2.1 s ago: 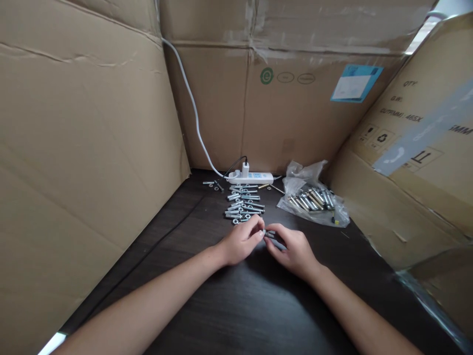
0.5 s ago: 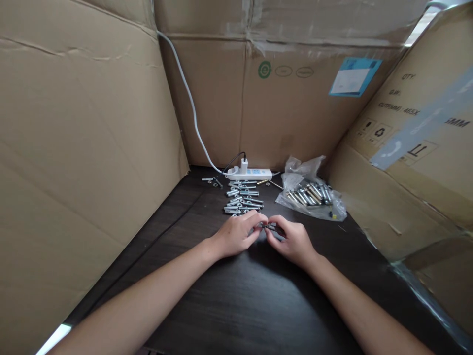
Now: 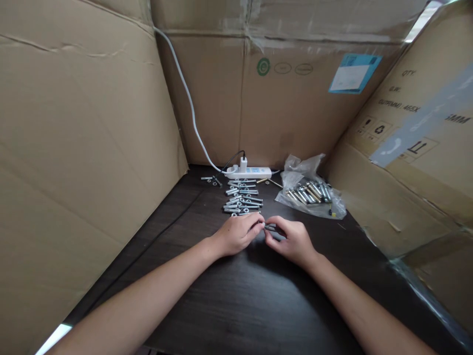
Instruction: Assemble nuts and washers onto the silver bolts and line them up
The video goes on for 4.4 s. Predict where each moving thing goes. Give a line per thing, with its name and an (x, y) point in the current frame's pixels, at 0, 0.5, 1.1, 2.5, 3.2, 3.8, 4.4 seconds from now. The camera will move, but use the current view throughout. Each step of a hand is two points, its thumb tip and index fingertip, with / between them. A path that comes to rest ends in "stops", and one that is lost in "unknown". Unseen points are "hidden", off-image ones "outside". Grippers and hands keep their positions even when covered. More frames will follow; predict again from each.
left hand: (262, 226)/(265, 228) (262, 234)/(267, 227) (263, 225)/(262, 234) (263, 231)/(263, 231) (263, 236)/(265, 228) (262, 233)/(264, 226) (260, 223)/(262, 231)

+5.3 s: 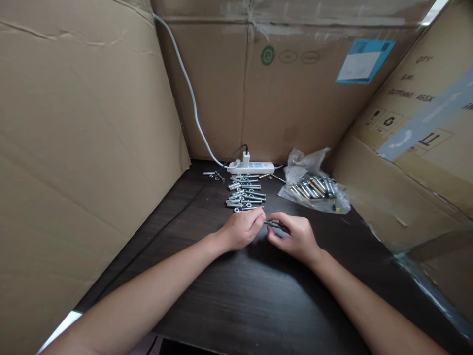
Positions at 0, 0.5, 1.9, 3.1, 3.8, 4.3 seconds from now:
metal bolt sleeve: (276, 224) (275, 222) (271, 225) (271, 223) (265, 223) (262, 218)
right hand: (272, 227)/(269, 223) (269, 226)/(264, 217) (264, 229)/(260, 219) (267, 225)/(264, 218) (267, 226)/(271, 224) (264, 230)/(268, 226)

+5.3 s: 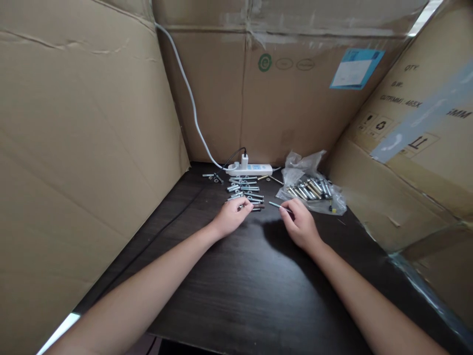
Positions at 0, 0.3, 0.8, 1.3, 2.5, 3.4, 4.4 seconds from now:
thin silver bolt: (279, 206) (279, 197) (276, 185) stops
metal bolt sleeve: (254, 209) (261, 201) (267, 179) (267, 179) (270, 177) (263, 178) (263, 178)
left hand: (253, 206)/(251, 213) (257, 202)/(256, 204) (266, 184)/(262, 184) (268, 183)/(261, 182) (263, 181)/(264, 186) (253, 199)/(256, 205) (254, 218)/(256, 224)
right hand: (282, 210)/(281, 213) (281, 199)/(281, 200) (278, 187)/(281, 190) (278, 186)/(279, 185) (282, 183)/(281, 183) (295, 183)/(291, 180) (293, 197)/(295, 196)

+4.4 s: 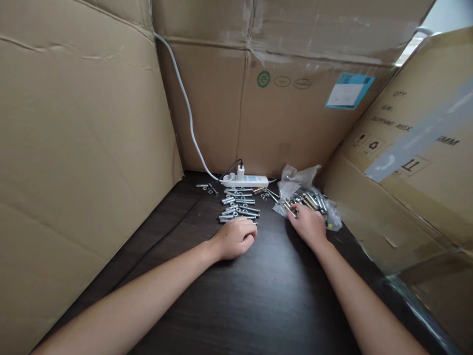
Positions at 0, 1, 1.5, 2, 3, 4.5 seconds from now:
brass-colored anchor bolt: (290, 209) (292, 209) (294, 210) (272, 216) (264, 227) (261, 229)
left hand: (251, 235)/(252, 242) (251, 238)/(253, 245) (252, 240)/(253, 246) (253, 229)/(257, 216) (255, 232)/(258, 224) (256, 226)/(252, 235)
right hand: (290, 212)/(292, 211) (291, 214)/(297, 219) (297, 214)/(299, 215) (273, 220)/(273, 224) (262, 231)/(260, 230) (258, 232)/(262, 238)

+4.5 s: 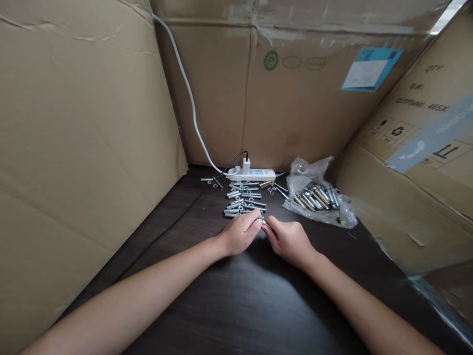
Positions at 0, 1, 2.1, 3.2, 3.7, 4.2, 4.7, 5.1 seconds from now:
brass-colored anchor bolt: (267, 223) (327, 202) hidden hidden hidden hidden hidden hidden
silver sleeved anchor bolt: hidden hidden (283, 208) (269, 222) (268, 225) stops
shiny silver hex nut: hidden hidden (275, 212) (265, 219) stops
left hand: (262, 219)/(257, 229) (259, 230)/(267, 227) (265, 228)/(265, 222) (261, 224)/(267, 215) (263, 225)/(264, 224) (261, 226)/(268, 223) (264, 222)/(260, 229) (263, 225)/(265, 224)
right hand: (264, 226)/(269, 232) (323, 201)/(323, 197) (295, 198)/(297, 212) (265, 228)/(260, 221) (265, 230)/(260, 223) stops

